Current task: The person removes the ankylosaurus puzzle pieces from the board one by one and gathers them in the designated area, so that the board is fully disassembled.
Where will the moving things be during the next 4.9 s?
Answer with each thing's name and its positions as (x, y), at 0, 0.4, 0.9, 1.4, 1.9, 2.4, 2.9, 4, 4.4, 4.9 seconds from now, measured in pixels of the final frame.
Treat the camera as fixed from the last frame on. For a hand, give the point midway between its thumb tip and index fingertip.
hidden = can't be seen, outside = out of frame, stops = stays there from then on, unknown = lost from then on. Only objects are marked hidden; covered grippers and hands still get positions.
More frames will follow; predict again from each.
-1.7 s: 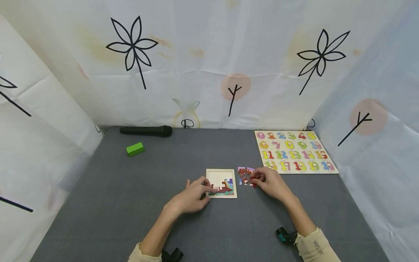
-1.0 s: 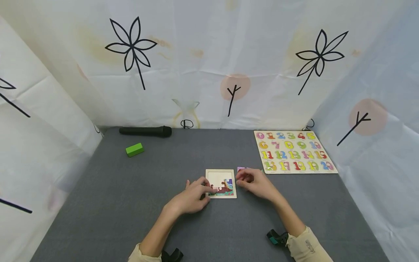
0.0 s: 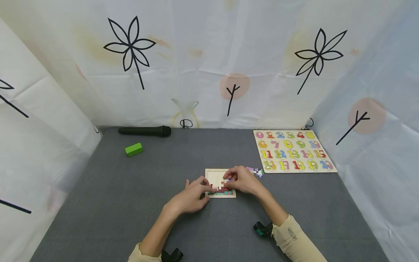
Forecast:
purple and blue puzzle edge piece: (227, 182) (228, 181) (227, 182) (227, 183) (227, 183) (238, 182) (260, 180) stops
left hand: (212, 195) (212, 196) (212, 196) (212, 197) (211, 197) (212, 196) (211, 197) (211, 201) (214, 209) (221, 217)
right hand: (224, 184) (224, 183) (225, 183) (226, 183) (227, 187) (235, 184) (257, 182) (260, 181) (247, 182) (214, 185)

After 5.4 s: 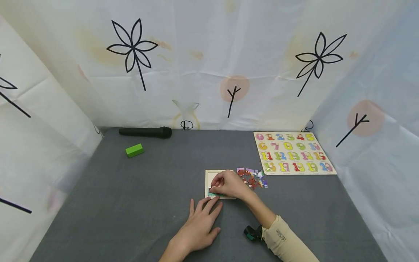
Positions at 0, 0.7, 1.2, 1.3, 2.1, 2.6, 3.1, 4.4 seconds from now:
teal and dark red puzzle corner piece: (212, 191) (215, 190) (231, 190) (235, 190) (243, 194) (244, 194) hidden hidden
left hand: (221, 219) (221, 219) (221, 218) (220, 219) (221, 219) (221, 219) (220, 218) (207, 205)
right hand: (210, 191) (213, 187) (232, 186) (235, 186) (242, 191) (242, 191) (234, 192) (217, 194)

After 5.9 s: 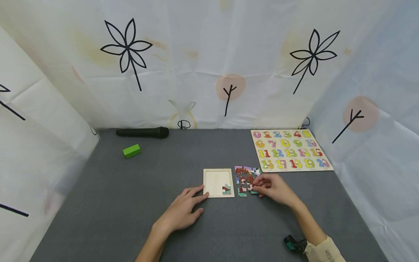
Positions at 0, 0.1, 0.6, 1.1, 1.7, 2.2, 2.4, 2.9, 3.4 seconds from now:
teal and brown puzzle corner piece: (227, 190) (227, 190) (227, 190) (227, 190) (227, 190) (227, 190) (229, 188) (254, 185) (268, 191)
right hand: (253, 189) (254, 191) (253, 192) (237, 190) (223, 193) (224, 190) (226, 187) (250, 185) (266, 189)

